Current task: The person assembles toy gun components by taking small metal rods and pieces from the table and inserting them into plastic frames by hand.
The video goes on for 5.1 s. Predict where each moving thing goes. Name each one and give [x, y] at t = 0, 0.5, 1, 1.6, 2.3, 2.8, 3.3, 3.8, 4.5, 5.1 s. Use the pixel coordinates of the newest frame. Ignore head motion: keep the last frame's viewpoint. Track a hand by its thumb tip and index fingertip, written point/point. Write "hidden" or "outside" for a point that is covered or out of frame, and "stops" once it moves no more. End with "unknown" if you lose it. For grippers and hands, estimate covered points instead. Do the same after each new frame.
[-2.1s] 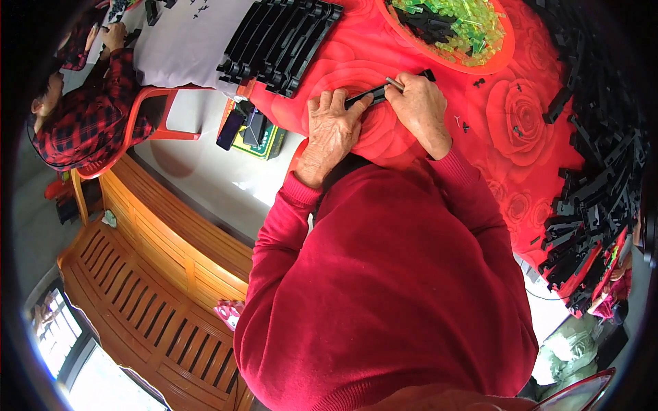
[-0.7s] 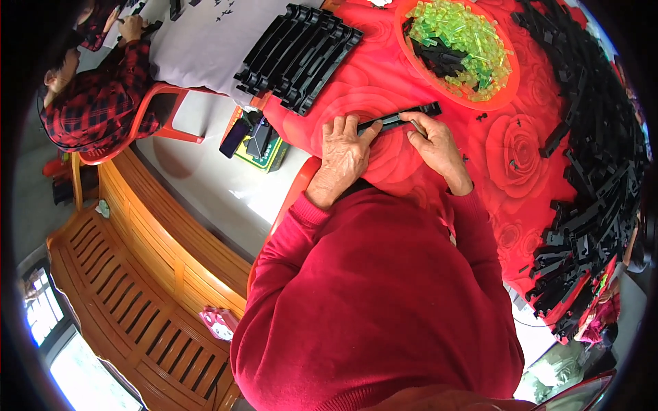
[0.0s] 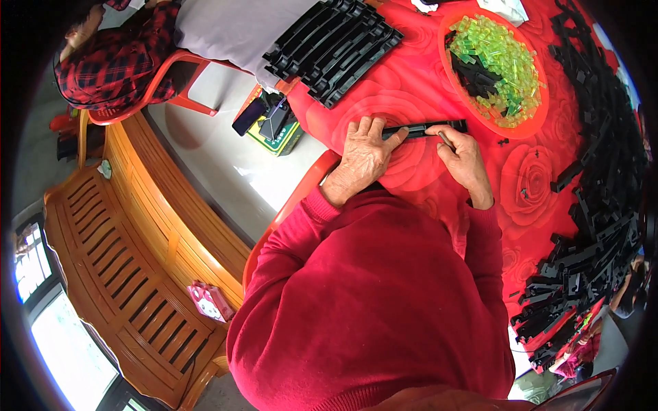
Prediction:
long black plastic frame: [411, 130] [415, 130] [416, 130] [418, 129] [421, 128] [421, 129] [422, 124] [422, 123] [417, 127] [409, 144]
thin metal rod tool: [448, 142] [444, 148] [436, 151] [449, 129] [442, 130] [440, 129] [441, 125] [439, 128] [446, 127] [462, 154]
left hand: [383, 150]/[404, 131] [390, 148]/[409, 129] [396, 147]/[413, 129] [403, 143]/[417, 129] [410, 142]/[424, 128] [411, 143]/[423, 129] [409, 139]/[423, 126] [409, 140]/[424, 125] [402, 136]/[421, 129] [405, 143]/[395, 142]
right hand: [442, 146]/[430, 132] [439, 149]/[433, 127] [436, 151]/[432, 125] [456, 135]/[454, 123] [445, 131]/[454, 126] [443, 126]/[451, 125] [443, 124]/[449, 121] [443, 124]/[449, 122] [449, 129]/[458, 129] [466, 157]/[470, 161]

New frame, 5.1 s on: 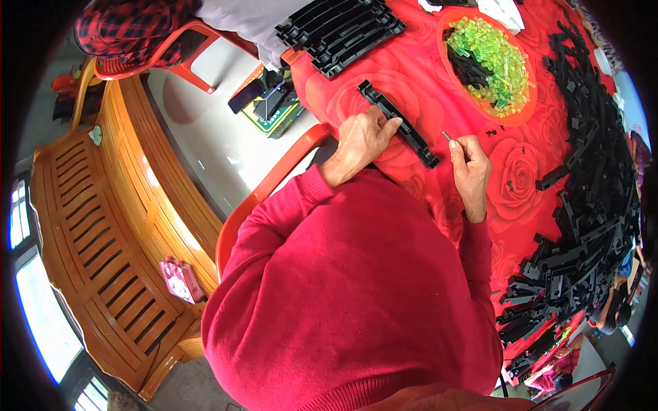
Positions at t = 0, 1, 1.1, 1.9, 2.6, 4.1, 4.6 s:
long black plastic frame: [400, 123] [386, 122] [385, 122] [384, 126] [383, 127] [393, 120] [405, 127]
thin metal rod tool: [450, 140] [442, 150] [442, 149] [407, 121] [407, 119] [457, 149] [442, 136]
left hand: [396, 121]/[386, 122] [390, 116]/[384, 107] [390, 116]/[385, 106] [382, 139]/[385, 129] [384, 139]/[385, 131] [374, 110]/[386, 101] [389, 138]/[401, 120]
right hand: [453, 142]/[457, 147] [444, 154]/[448, 156] [444, 153]/[448, 154] [413, 118]/[417, 116] [409, 118]/[416, 114] [457, 151]/[460, 153] [444, 137]/[452, 138]

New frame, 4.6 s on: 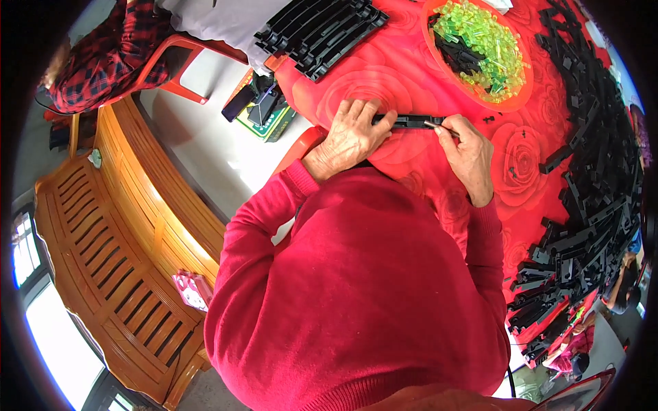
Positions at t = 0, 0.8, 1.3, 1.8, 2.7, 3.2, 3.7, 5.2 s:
long black plastic frame: [399, 121] [395, 122] [396, 123] [397, 120] [399, 118] [382, 107] [305, 11] hidden
thin metal rod tool: [438, 127] [421, 119] [421, 119] [418, 122] [424, 119] [447, 140] [444, 153] hidden
left hand: [383, 134]/[394, 114] [384, 135]/[397, 123] [389, 139]/[397, 125] [386, 135]/[403, 120] [386, 132]/[398, 118] [374, 119]/[369, 113] [326, 34]/[318, 33] [406, 136]/[422, 114]
right hand: [440, 128]/[448, 128] [424, 120]/[432, 118] [424, 120]/[430, 118] [424, 120]/[433, 120] [426, 116]/[436, 115] [449, 143]/[451, 145] [443, 160]/[442, 156] [542, 221]/[535, 210]

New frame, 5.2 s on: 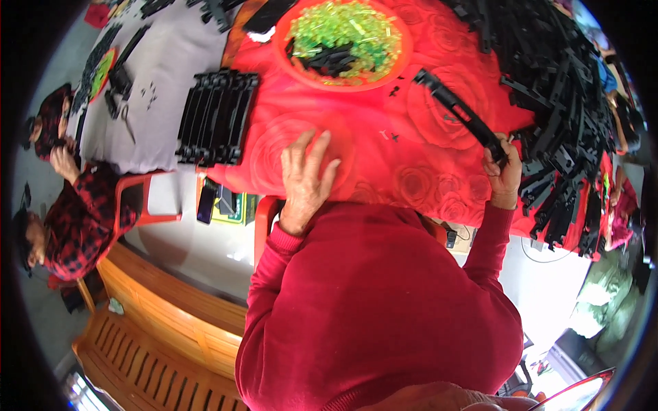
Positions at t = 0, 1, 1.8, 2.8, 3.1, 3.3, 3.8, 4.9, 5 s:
long black plastic frame: [463, 112] [320, 141] [329, 153] [332, 151] [332, 150] [332, 150] [333, 149] [339, 162] [340, 162]
thin metal rod tool: hidden [356, 68] [384, 65] [347, 142] [344, 149] [341, 153] [356, 128] [361, 154] [362, 153]
small translucent green vial: hidden hidden [365, 84] hidden hidden hidden hidden [340, 162] [340, 162]
left hand: [332, 160]/[327, 135] [309, 162]/[297, 146] [322, 179]/[307, 162] [329, 173]/[324, 159] [328, 173]/[329, 156] [326, 171]/[329, 154] [328, 170]/[333, 153] [332, 174]/[339, 173] [333, 174]/[338, 173]
right hand: [506, 140]/[493, 136] [358, 70]/[350, 65] [368, 70]/[373, 69] [343, 145]/[343, 140] [342, 152]/[345, 147] [344, 155]/[345, 150] [358, 134]/[356, 123] [361, 154]/[353, 146] [360, 153]/[352, 144]

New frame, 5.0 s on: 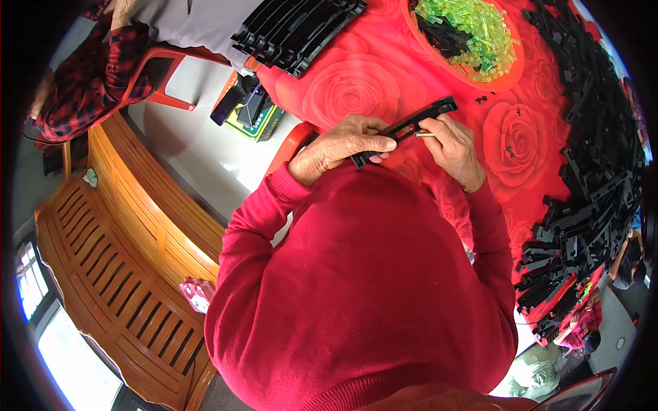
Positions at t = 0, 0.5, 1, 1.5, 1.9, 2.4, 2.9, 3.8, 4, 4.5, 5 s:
long black plastic frame: [404, 130] [397, 109] [402, 114] [408, 117] [410, 119] [407, 121] [409, 120] [395, 117] stops
thin metal rod tool: [428, 135] [415, 135] [455, 118] [438, 104] [427, 114] [423, 114] [442, 123] [410, 126] [410, 127] [411, 131] [415, 133]
small translucent green vial: [406, 132] [402, 129] [430, 118] [415, 112] [409, 123] [406, 127] [409, 121] [400, 119] [401, 120] hidden hidden
left hand: [395, 139]/[395, 139] [380, 137]/[384, 119] [389, 142]/[393, 125] [397, 146]/[402, 128] [399, 148]/[405, 129] [399, 146]/[402, 130] [396, 144]/[401, 131] [385, 138]/[390, 121] stops
right hand: [425, 133]/[426, 122] [414, 137]/[416, 128] [441, 120]/[444, 115] [423, 104]/[427, 102] [419, 113]/[423, 110] [419, 117]/[426, 111] [431, 123]/[432, 113] [413, 129]/[410, 116] [413, 131]/[407, 115] stops

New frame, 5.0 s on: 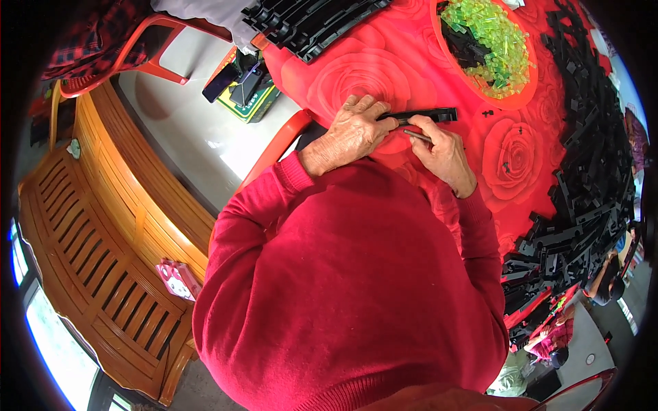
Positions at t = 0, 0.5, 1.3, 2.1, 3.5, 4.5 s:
long black plastic frame: [403, 118] [403, 118] [384, 122] [383, 121] [401, 124] [398, 124]
thin metal rod tool: [418, 136] [414, 135] [427, 126] [426, 125] [483, 164] [488, 165]
left hand: [384, 134]/[392, 123] [384, 132]/[390, 125] [371, 133]/[369, 102] [372, 133]/[368, 112] [389, 140]/[391, 122] [367, 138]/[364, 104]
right hand: [415, 137]/[412, 120] [416, 137]/[411, 120] [424, 123]/[426, 115] [421, 124]/[423, 120] [497, 156]/[486, 156] [497, 156]/[488, 154]

